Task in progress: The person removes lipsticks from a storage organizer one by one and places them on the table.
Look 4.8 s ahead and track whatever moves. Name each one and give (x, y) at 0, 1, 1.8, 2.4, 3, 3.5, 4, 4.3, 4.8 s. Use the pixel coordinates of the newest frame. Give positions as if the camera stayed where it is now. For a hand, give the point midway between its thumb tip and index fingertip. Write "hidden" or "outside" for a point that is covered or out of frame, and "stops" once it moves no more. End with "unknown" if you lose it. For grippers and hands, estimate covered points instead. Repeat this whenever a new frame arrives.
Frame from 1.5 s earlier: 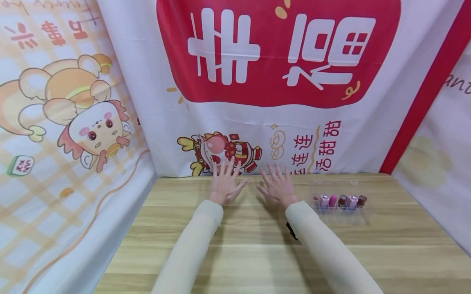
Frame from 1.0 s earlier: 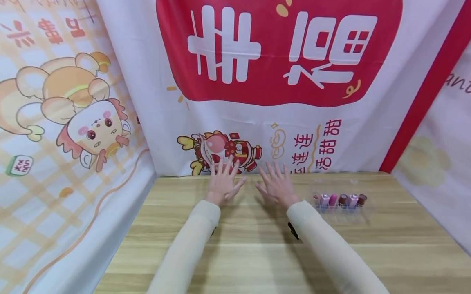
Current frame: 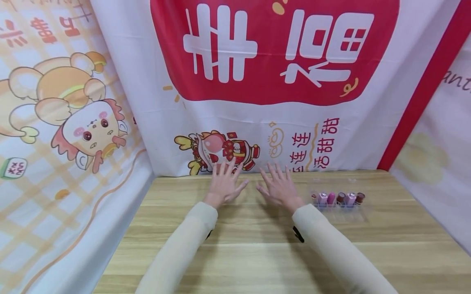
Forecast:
left hand: (242, 172) (247, 175) (249, 181) (251, 185) stops
right hand: (255, 177) (261, 183) (263, 191) (264, 196) (266, 209) (271, 215) (278, 218) (283, 219) (304, 213)

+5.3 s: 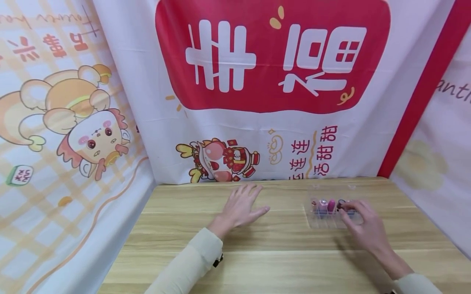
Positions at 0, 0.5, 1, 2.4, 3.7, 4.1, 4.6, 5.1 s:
left hand: (262, 196) (266, 197) (271, 198) (284, 198) (295, 195) (299, 195) (305, 196) (308, 196)
right hand: (337, 209) (357, 200) (362, 202) (351, 198) stops

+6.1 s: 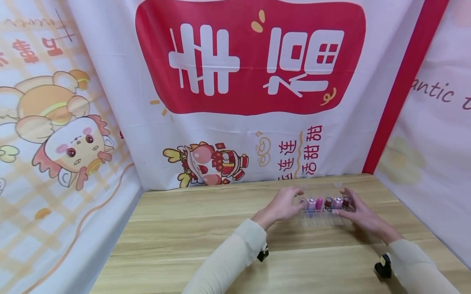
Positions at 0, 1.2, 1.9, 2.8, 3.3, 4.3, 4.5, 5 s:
slim rose-gold lipstick: (302, 204) (303, 204) (303, 202) (303, 199) (303, 196) (295, 194) (293, 195) (290, 199)
left hand: (301, 198) (302, 202) (303, 197) (306, 193) (303, 188) (294, 186) (292, 187) (290, 191)

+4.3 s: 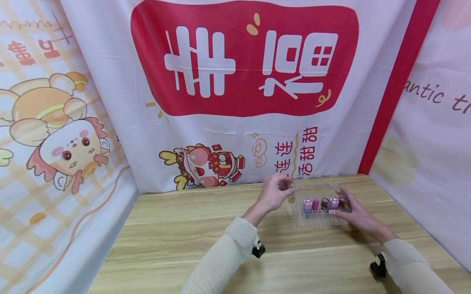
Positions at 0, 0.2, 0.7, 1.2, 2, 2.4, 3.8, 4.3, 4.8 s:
slim rose-gold lipstick: (291, 195) (289, 195) (287, 200) (286, 205) (287, 209) stops
left hand: (291, 187) (289, 188) (286, 192) (287, 197) (287, 202) (286, 203) (281, 198) (283, 199) (285, 198)

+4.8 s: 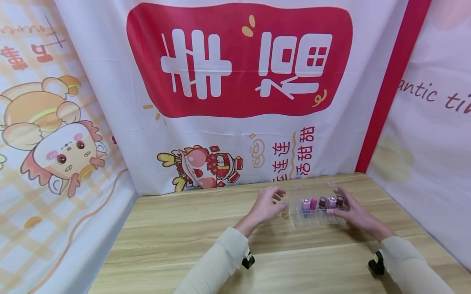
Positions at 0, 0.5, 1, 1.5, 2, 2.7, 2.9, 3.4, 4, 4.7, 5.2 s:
left hand: (283, 198) (288, 199) (293, 199) (297, 197) (300, 197) (302, 197) (300, 198) (301, 202) (301, 204) stops

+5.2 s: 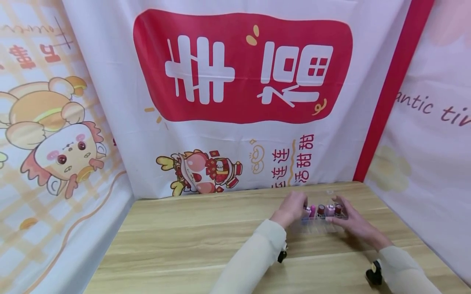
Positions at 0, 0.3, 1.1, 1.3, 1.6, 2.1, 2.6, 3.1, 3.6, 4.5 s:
pink and blue lipstick: (306, 213) (307, 213) (309, 208) (309, 208) (308, 206) (304, 206) (302, 208) (300, 209) (299, 212) (289, 212)
left hand: (303, 211) (304, 209) (308, 203) (309, 202) (307, 201) (303, 202) (301, 202) (299, 203) (298, 207) (287, 206)

